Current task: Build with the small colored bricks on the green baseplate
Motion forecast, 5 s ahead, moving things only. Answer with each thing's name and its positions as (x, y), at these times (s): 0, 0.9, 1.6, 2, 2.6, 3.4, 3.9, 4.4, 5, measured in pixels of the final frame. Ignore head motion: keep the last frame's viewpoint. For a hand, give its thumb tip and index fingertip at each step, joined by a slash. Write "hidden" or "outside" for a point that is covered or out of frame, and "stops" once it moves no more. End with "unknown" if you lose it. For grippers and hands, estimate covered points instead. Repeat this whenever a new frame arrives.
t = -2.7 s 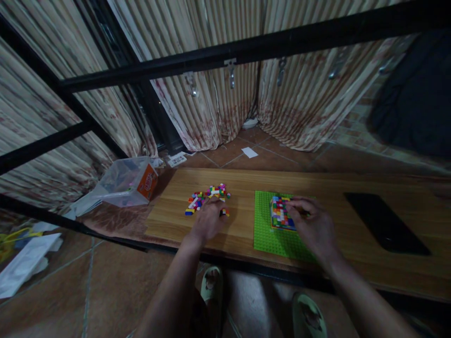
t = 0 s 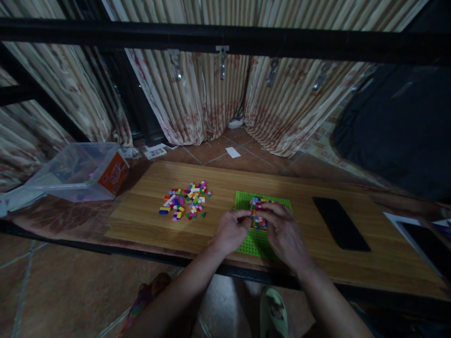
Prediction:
small orange brick: hidden (255, 215) (256, 215) (250, 213) (246, 217) (247, 220) (250, 217) hidden hidden
left hand: (250, 220)/(256, 214) (257, 218)/(256, 214) (261, 218)/(258, 216) (256, 216)/(253, 214) (249, 214)/(245, 212) (249, 215)/(246, 214) (252, 215)/(249, 214) stops
right hand: (269, 219)/(252, 214) (261, 215)/(257, 212) (263, 215)/(259, 216) (272, 212)/(271, 209) (277, 209)/(275, 204) (262, 216)/(254, 215) (259, 215)/(255, 215) (263, 214)/(259, 215) (263, 214)/(258, 215)

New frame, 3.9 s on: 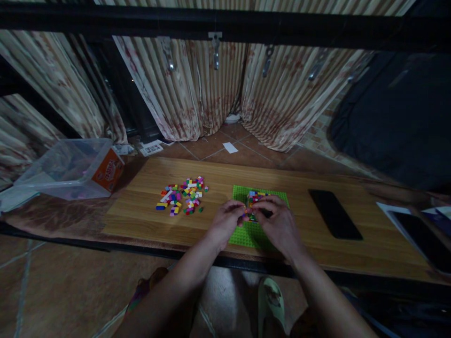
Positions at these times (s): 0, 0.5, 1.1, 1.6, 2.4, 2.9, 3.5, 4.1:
left hand: (249, 208)/(246, 207) (249, 209)/(246, 208) (249, 209)/(246, 208) (246, 209)/(246, 207) (252, 211)/(253, 213) (256, 209)/(251, 210) (243, 194)/(244, 204) (252, 210)/(252, 189)
right hand: (256, 208)/(251, 209) (259, 207)/(256, 208) (259, 207)/(254, 208) (261, 205)/(257, 207) (264, 201)/(260, 201) (263, 203)/(258, 204) (263, 202)/(259, 204) (252, 206)/(246, 203)

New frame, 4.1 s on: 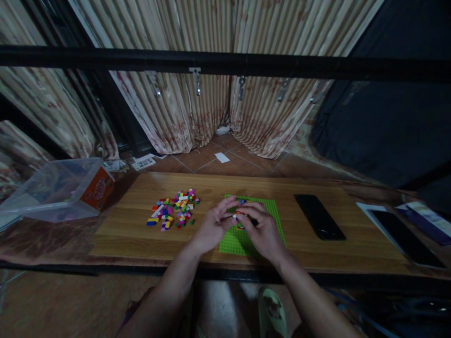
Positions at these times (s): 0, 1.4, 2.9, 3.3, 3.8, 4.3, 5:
small white brick: (235, 217) (235, 226) (236, 222) (236, 216) (235, 215) (231, 221) (237, 230)
left hand: (240, 220)/(239, 199) (234, 228)/(242, 223) (237, 227)/(243, 220) (238, 222)/(239, 210) (237, 220)/(240, 222) (230, 226)/(236, 220) (236, 234)/(242, 225)
right hand: (240, 215)/(234, 213) (244, 221)/(241, 223) (247, 215)/(244, 216) (241, 217)/(237, 217) (240, 218)/(235, 219) (247, 217)/(244, 215) (244, 220)/(240, 221)

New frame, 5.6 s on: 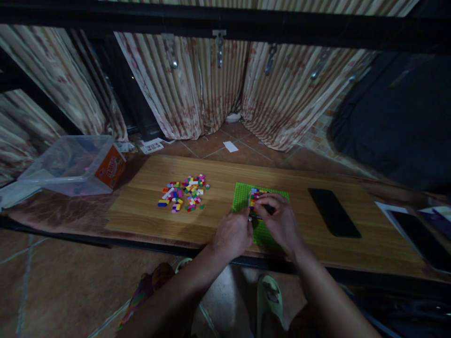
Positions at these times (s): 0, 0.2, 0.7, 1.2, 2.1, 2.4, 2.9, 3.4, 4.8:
left hand: (249, 222)/(251, 214) (249, 223)/(251, 214) (249, 223)/(250, 215) (246, 219)/(250, 206) (248, 215)/(251, 200) (248, 214)/(251, 203) (243, 211)/(249, 208) (252, 213)/(257, 210) (254, 213)/(258, 212)
right hand: (257, 204)/(254, 206) (256, 204)/(254, 206) (255, 204)/(252, 207) (257, 204)/(253, 205) (253, 209)/(248, 210) (253, 209)/(247, 210) (274, 197)/(271, 198) (273, 198)/(269, 199) (274, 199)/(270, 201)

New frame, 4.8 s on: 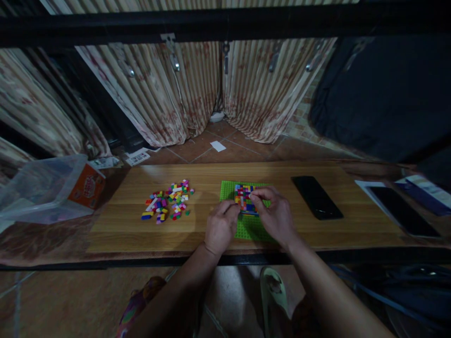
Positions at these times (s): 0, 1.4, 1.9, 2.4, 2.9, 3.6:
green baseplate with brick structure: (248, 209) (249, 213) (238, 215) (237, 214) (234, 217) (234, 217)
left hand: (238, 212)/(243, 210) (231, 207)/(232, 199) (227, 199)/(226, 192) (232, 203)/(229, 191) stops
right hand: (253, 195)/(250, 198) (263, 187)/(259, 190) (251, 195)/(247, 197) (234, 186)/(230, 189) (228, 189)/(226, 193) (228, 190)/(225, 193)

